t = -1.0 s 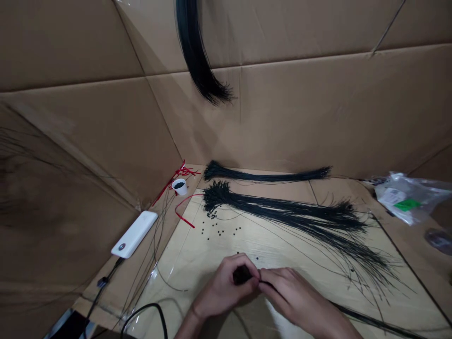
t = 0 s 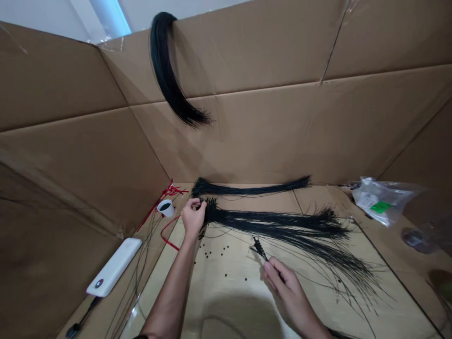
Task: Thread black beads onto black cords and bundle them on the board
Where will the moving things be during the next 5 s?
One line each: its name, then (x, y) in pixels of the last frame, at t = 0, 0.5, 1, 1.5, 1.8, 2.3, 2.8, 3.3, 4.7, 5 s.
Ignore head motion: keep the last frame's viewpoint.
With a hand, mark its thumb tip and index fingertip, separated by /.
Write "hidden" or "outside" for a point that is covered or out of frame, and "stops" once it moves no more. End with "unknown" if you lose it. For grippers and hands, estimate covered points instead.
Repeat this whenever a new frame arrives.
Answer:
small bunch of black beaded cords: (263, 256) (250, 238) (246, 241) (248, 240) (249, 242) (245, 249) (246, 246) (242, 251) (245, 245) (247, 246)
left hand: (205, 202)/(202, 201) (237, 242)/(232, 239) (231, 245)/(229, 241) (233, 246)/(229, 240) (236, 248)/(231, 243) (236, 253)/(231, 251) (223, 252)/(219, 256) (223, 257)/(221, 256) (223, 262)/(222, 261) (223, 260)/(222, 261)
right hand: (266, 265)/(269, 283) (244, 242)/(239, 240) (236, 245)/(240, 251) (236, 243)/(239, 247) (236, 243)/(239, 247) (234, 249)/(240, 261) (236, 245)/(231, 250) (229, 254)/(231, 257) (246, 245)/(242, 251) (248, 242)/(245, 252)

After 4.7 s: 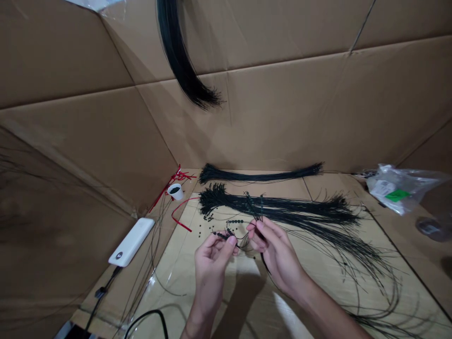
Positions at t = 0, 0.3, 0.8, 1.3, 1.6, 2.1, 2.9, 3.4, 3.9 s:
small bunch of black beaded cords: (256, 224) (258, 224) (248, 235) (249, 234) (249, 234) (251, 233) (244, 234) (240, 247) (256, 247)
left hand: (234, 238)/(232, 238) (234, 237)/(232, 238) (233, 233)/(231, 236) (234, 234)/(231, 234) (235, 234)/(230, 235) (235, 233)/(229, 230) (227, 237)/(214, 229) (243, 253)/(242, 238) (246, 250)/(244, 256)
right hand: (259, 222)/(253, 229) (261, 220)/(256, 230) (240, 237)/(242, 245) (240, 235)/(246, 244) (239, 236)/(246, 246) (241, 233)/(247, 243) (239, 239)/(243, 249) (251, 254)/(241, 258) (253, 260)/(259, 256)

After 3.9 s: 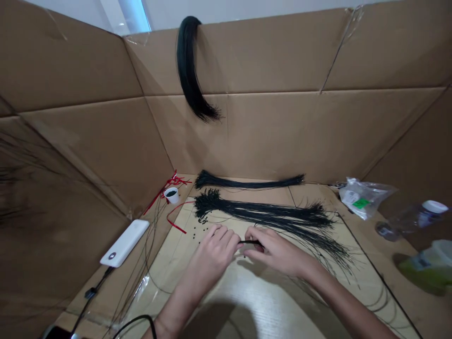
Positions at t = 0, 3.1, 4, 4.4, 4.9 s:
small bunch of black beaded cords: (248, 242) outside (234, 282) (235, 283) (238, 286)
left hand: (239, 243)/(237, 250) outside (242, 289)/(239, 313) (239, 279)/(243, 283) (238, 275)/(243, 279)
right hand: (245, 253)/(249, 250) (290, 321)/(280, 310) (241, 290)/(242, 315) (241, 291)/(240, 320) (241, 296)/(237, 325)

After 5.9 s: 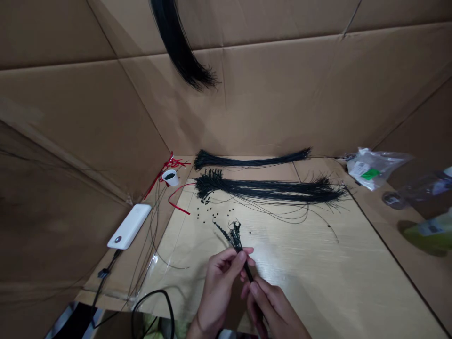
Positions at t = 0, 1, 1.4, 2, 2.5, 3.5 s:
small bunch of black beaded cords: (245, 264) (253, 264) (255, 264) (258, 265) (271, 257) (259, 263)
left hand: (248, 254)/(255, 256) (251, 259)/(248, 267) (259, 268)/(252, 285) (237, 249)/(241, 261) (216, 242)/(220, 249) (255, 254)/(252, 265)
right hand: (250, 280)/(243, 304) (260, 279)/(248, 294) (262, 280)/(251, 286) (261, 275)/(250, 289) (272, 261)/(267, 281) (262, 270)/(267, 297)

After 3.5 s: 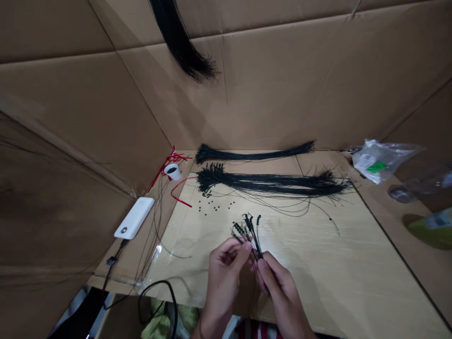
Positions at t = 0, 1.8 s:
small bunch of black beaded cords: (257, 252) (246, 257)
right hand: (260, 258)/(264, 284) (249, 273)/(240, 252)

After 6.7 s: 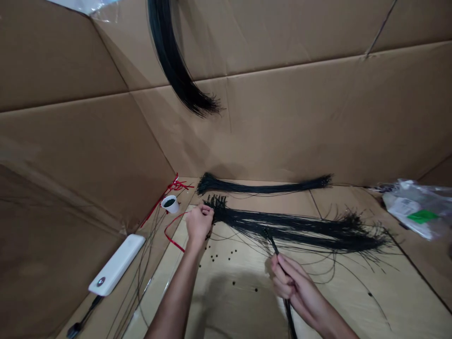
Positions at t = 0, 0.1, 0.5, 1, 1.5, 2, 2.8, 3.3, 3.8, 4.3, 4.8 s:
small bunch of black beaded cords: (276, 252) (277, 251) (275, 251) (242, 234) (221, 225) (223, 228) (244, 226) (244, 223) (234, 216) (241, 224) (241, 224)
left hand: (210, 210)/(211, 211) (210, 209)/(211, 212) (212, 206)/(210, 209) (215, 215)/(211, 216) (214, 217)/(213, 217) (222, 224)/(222, 223) (210, 211)/(211, 219) (213, 199)/(212, 203) (230, 197)/(227, 203) (209, 196)/(212, 206) (221, 213)/(218, 218)
right hand: (280, 255)/(273, 269) (280, 255)/(273, 269) (277, 258)/(271, 273) (236, 221)/(229, 228) (220, 224)/(217, 235) (224, 232)/(224, 242) (238, 208)/(229, 212) (237, 205)/(232, 216) (228, 206)/(225, 217) (234, 202)/(232, 211) (233, 204)/(232, 213)

